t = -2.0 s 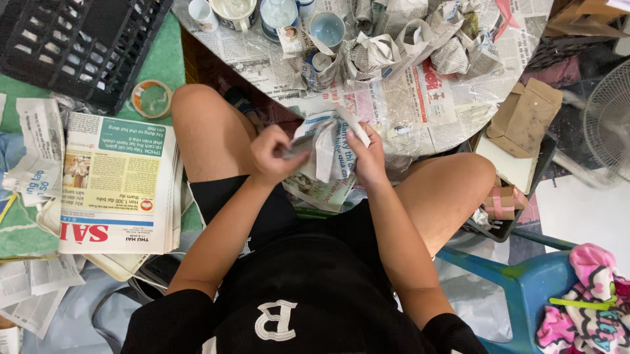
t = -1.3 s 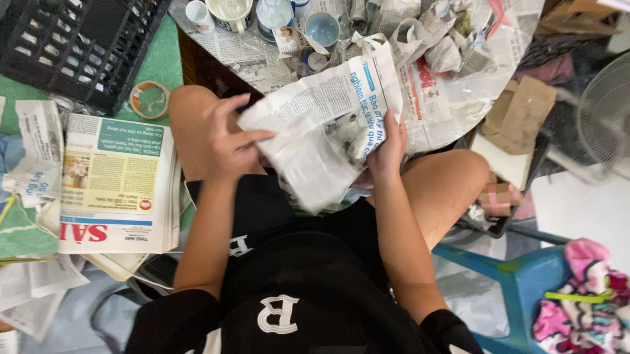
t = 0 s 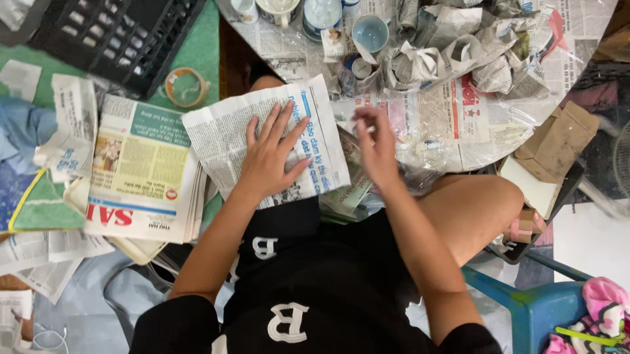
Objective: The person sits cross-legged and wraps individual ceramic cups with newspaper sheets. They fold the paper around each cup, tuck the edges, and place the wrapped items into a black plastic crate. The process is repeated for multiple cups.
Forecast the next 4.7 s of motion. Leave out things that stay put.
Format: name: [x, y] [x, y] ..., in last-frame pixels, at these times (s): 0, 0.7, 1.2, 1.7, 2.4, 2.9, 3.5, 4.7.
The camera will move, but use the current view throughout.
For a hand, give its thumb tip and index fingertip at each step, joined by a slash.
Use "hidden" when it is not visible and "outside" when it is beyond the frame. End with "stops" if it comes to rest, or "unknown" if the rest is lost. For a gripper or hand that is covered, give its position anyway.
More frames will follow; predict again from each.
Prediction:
newspaper sheet with blue headline: [266, 141] [287, 139] [292, 136] [286, 140] [277, 137] [257, 143] [291, 132] [272, 154]
small white ceramic saucer: hidden hidden hidden hidden [285, 150] [284, 141] [292, 134] hidden
left hand: [309, 161]/[305, 121] [336, 158]/[330, 117] [336, 153]/[329, 114] [332, 157]/[326, 120] [303, 204]/[305, 193] [215, 132]/[212, 123] [295, 181]/[289, 147] [287, 136]/[278, 97]
right hand: [357, 122]/[357, 113] outside outside outside [303, 135]/[301, 137] [304, 128]/[303, 127] [316, 113]/[315, 106] [296, 199]/[287, 150]

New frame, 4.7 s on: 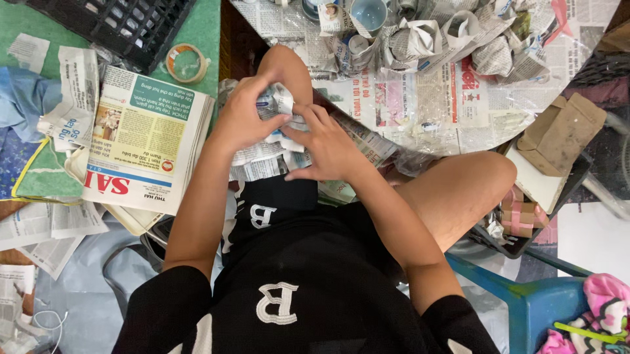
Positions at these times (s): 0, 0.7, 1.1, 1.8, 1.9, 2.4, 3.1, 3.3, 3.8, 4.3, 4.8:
newspaper sheet with blue headline: [270, 133] [281, 139] [282, 140] [276, 142] [274, 142] [272, 138] [285, 123] [285, 124] [285, 116] stops
left hand: [285, 115]/[276, 77] [283, 130]/[288, 114] [278, 129]/[286, 117] [273, 122]/[275, 96] [270, 124]/[266, 95] [252, 166]/[255, 171] [278, 146]/[282, 128] [282, 162]/[281, 136] [284, 144]/[281, 137] [278, 147]/[279, 134] [271, 133]/[282, 123]
right hand: [293, 179]/[285, 130] [308, 145]/[301, 136] [290, 118]/[294, 112] [283, 158]/[277, 118] [281, 166]/[272, 120] [289, 189]/[268, 120] [282, 169]/[280, 121] [288, 172]/[283, 132] [296, 145]/[293, 134] [295, 141]/[286, 129] [302, 137]/[291, 124]

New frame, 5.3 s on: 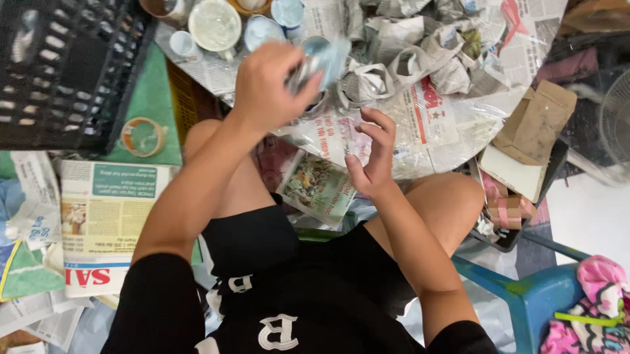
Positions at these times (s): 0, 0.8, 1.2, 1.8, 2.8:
newspaper sheet with blue headline: [320, 64] [361, 25] [351, 20] stops
left hand: [316, 76]/[301, 67] [370, 38]/[354, 31] [348, 65]/[350, 58] [215, 194]/[224, 170] outside
right hand: [345, 153]/[358, 124] [334, 146]/[343, 121] [327, 165]/[332, 143] [267, 227]/[252, 199] [167, 251]/[142, 223]

